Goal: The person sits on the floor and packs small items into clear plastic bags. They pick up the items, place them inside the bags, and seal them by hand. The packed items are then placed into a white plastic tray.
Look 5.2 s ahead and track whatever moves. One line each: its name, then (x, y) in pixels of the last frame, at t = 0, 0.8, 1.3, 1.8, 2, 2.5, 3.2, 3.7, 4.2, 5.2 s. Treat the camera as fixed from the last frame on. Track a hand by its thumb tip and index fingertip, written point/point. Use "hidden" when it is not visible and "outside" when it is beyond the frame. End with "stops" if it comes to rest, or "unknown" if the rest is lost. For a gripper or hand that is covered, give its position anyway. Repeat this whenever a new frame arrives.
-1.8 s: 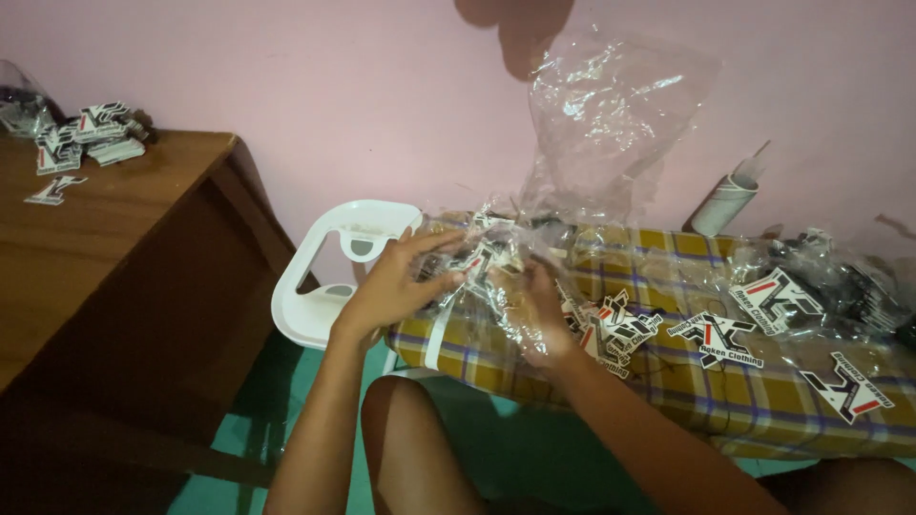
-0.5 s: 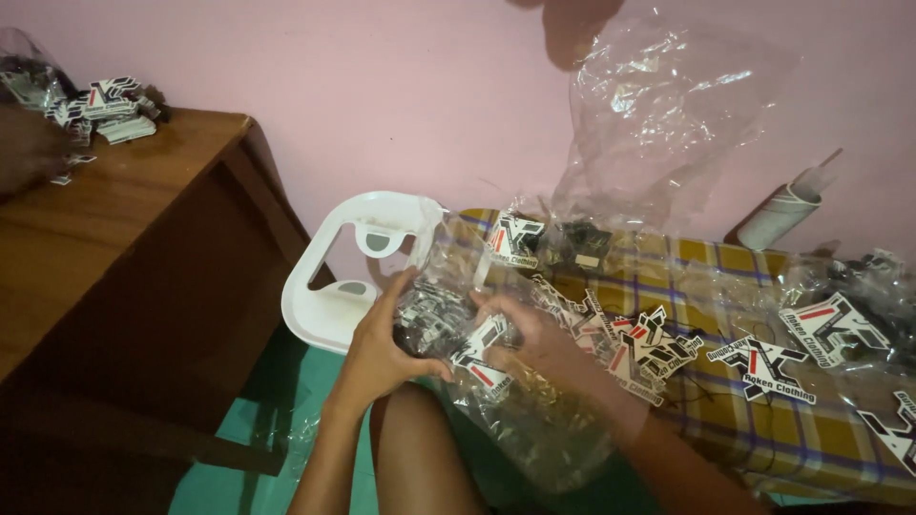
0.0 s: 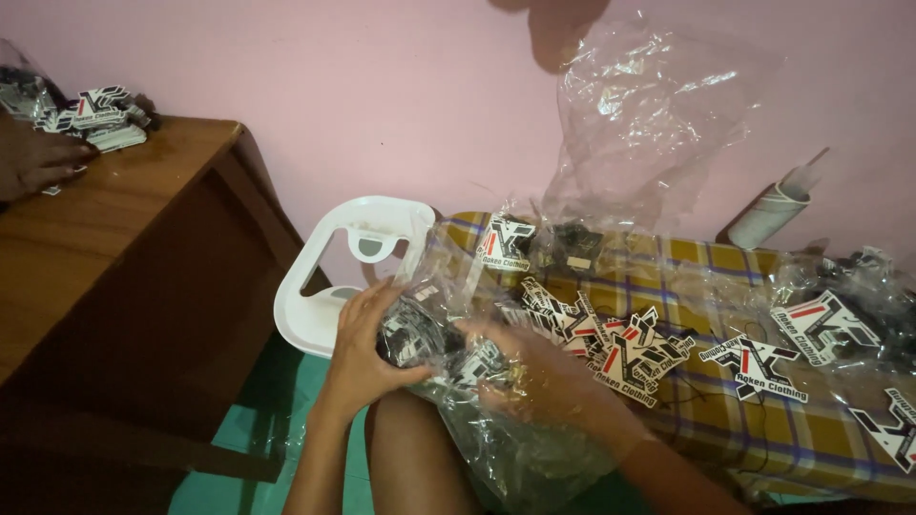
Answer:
large clear plastic bag of tag packets: (469, 365) (474, 338) (477, 321) (456, 326) (445, 324) (462, 293) (462, 294) (463, 289) (468, 300) (460, 291)
small packet of logo clothing tags: (479, 366) (491, 334) (502, 305) (496, 313) (487, 301) (470, 274) (461, 268) (448, 253) (453, 269) (447, 255)
left hand: (438, 370)/(407, 282) (444, 331)/(415, 274) (468, 344)/(438, 249) (538, 382)/(550, 387) (553, 412)/(541, 343) (430, 233)/(432, 213) (405, 230)/(430, 224) (406, 220)/(416, 235) (430, 236)/(439, 222) (441, 316)/(404, 232)
right hand: (482, 392)/(459, 328) (493, 324)/(490, 306) (500, 322)/(511, 288) (529, 303)/(500, 274) (512, 334)/(492, 290) (492, 270)/(491, 250) (476, 302)/(465, 237) (458, 291)/(458, 222) (500, 343)/(472, 289) (453, 292)/(451, 232)

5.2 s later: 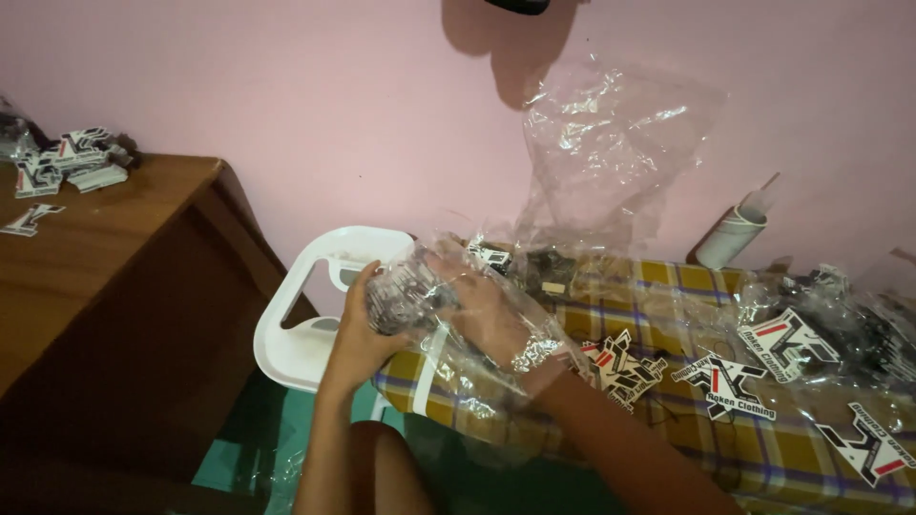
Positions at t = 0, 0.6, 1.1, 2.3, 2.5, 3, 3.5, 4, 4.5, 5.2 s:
large clear plastic bag of tag packets: (437, 318) (435, 314) (424, 310) (408, 309) stops
small clear bag of logo tags and black strings: (789, 342) (789, 342) (789, 342) (787, 343) (798, 352) (743, 357) (738, 370) (718, 371) (703, 357) (671, 369)
left hand: (417, 344)/(380, 262) (402, 331)/(383, 262) (392, 329)/(358, 263) (597, 435)/(614, 415) (669, 447)/(683, 414) (759, 399)/(723, 331) (713, 391)/(703, 354) (680, 395)/(659, 358) (704, 390)/(663, 339) (681, 390)/(654, 339)
right hand: (429, 319)/(427, 261) (432, 294)/(429, 246) (502, 395)/(465, 336) (807, 350)/(820, 348) (820, 344)/(810, 347) (788, 375)/(804, 384) (773, 404)/(830, 401) (782, 437)/(791, 431) (718, 377)/(722, 321) (695, 363)/(693, 346)

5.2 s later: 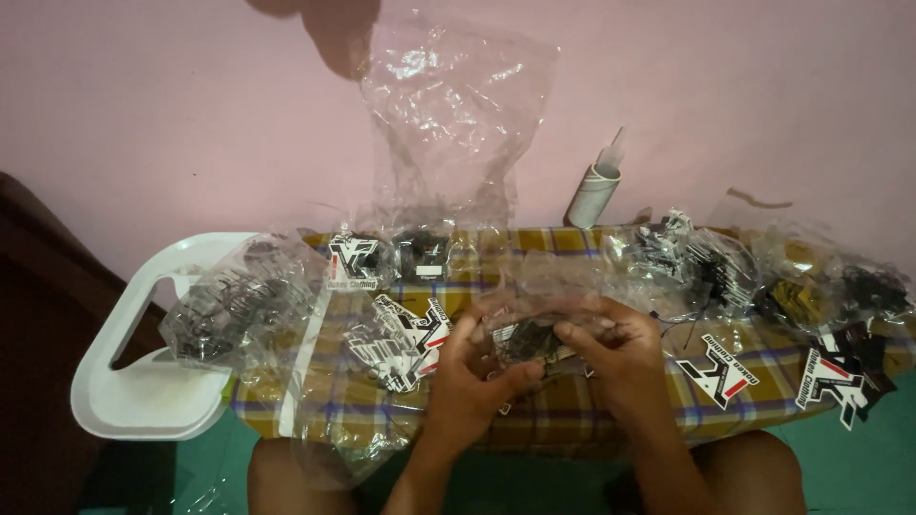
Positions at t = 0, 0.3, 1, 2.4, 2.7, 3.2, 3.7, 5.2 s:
small clear bag of logo tags and black strings: (537, 338) (540, 351) (528, 348) (535, 353) (536, 346) (540, 356) (540, 360) (564, 312)
left hand: (536, 360)/(515, 310) (510, 340)/(509, 340) (519, 341)/(508, 317) (475, 331)/(461, 372) (481, 327)/(473, 329) (489, 334)/(502, 334) (489, 334)/(497, 338) (564, 368)/(511, 304)
right hand: (560, 327)/(558, 310) (572, 329)/(568, 316) (562, 332)/(554, 332) (601, 336)/(590, 328) (600, 336)/(592, 312) (596, 346)/(586, 319) (580, 344)/(576, 346) (554, 331)/(585, 287)

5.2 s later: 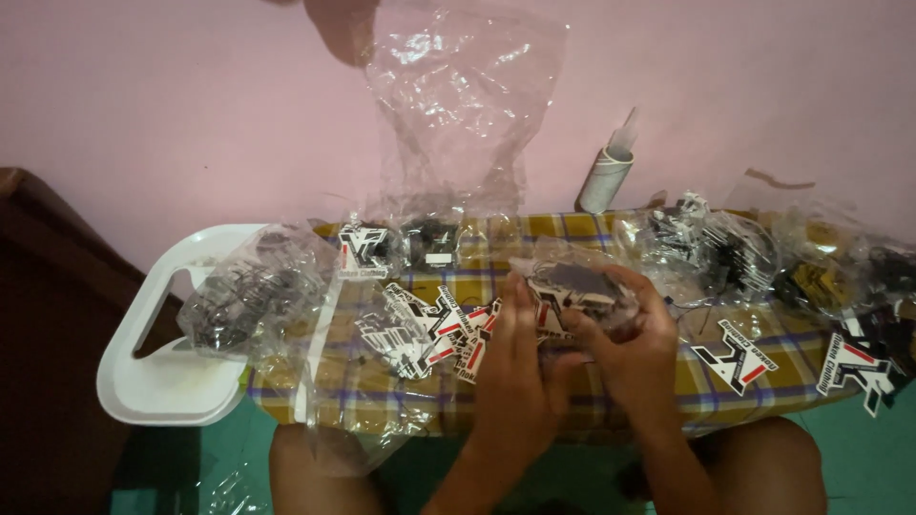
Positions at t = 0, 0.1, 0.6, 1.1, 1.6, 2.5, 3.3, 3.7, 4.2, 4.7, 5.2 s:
small clear bag of logo tags and black strings: (575, 298) (569, 301) (560, 322) (562, 330) (557, 357) (527, 381) (495, 417) (494, 470) (438, 475) (443, 458) (460, 453)
left hand: (576, 353)/(521, 289) (570, 357)/(513, 288) (546, 347)/(528, 288) (560, 344)/(542, 309) (566, 352)/(556, 321) (539, 361)/(525, 336) (477, 374)/(479, 361) (460, 408)/(465, 409) (483, 467)/(438, 423) (418, 404)/(438, 375) (401, 434)/(414, 418)
right hand: (566, 316)/(597, 272) (561, 326)/(596, 279) (572, 345)/(574, 309) (601, 319)/(605, 306) (587, 343)/(588, 316) (543, 397)/(542, 348) outside/(521, 346) outside/(528, 424) (493, 505)/(512, 506) (495, 491)/(521, 482) outside/(482, 427)

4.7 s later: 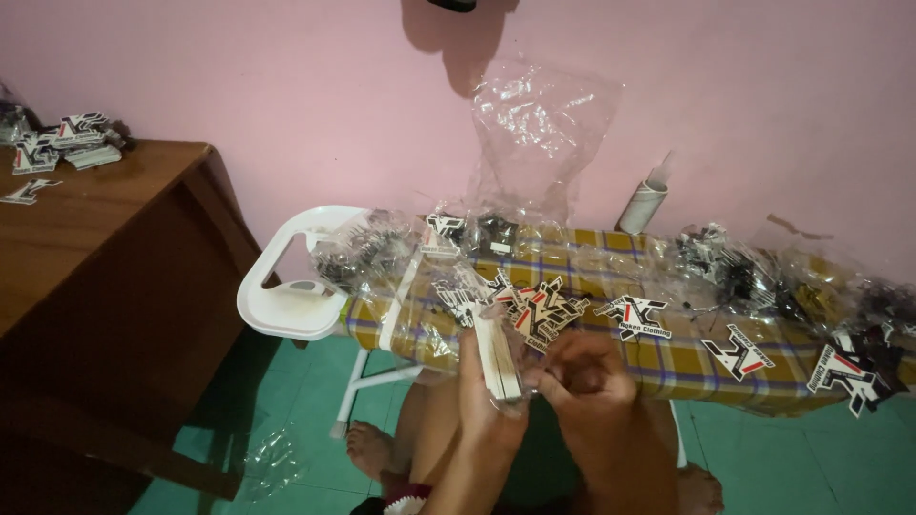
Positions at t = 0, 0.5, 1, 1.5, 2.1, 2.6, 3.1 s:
large clear plastic bag of tag packets: (378, 272) (378, 272) (378, 272) (378, 260) (402, 259) (413, 271) (412, 285)
small clear bag of logo tags and black strings: (499, 359) (509, 365) (468, 355) (447, 320) (447, 243) (438, 237) (449, 268)
left hand: (484, 324)/(500, 309) (467, 349)/(477, 340) (448, 334)/(455, 338) (417, 282)/(420, 267) (494, 254)/(481, 253) (387, 202)/(382, 220) (383, 216)/(363, 197)
right hand: (535, 383)/(556, 372) (510, 407)/(527, 353) (472, 382)/(492, 333) (448, 340)/(455, 300) (442, 275)/(445, 254) (429, 240)/(442, 224) (458, 278)/(466, 242)

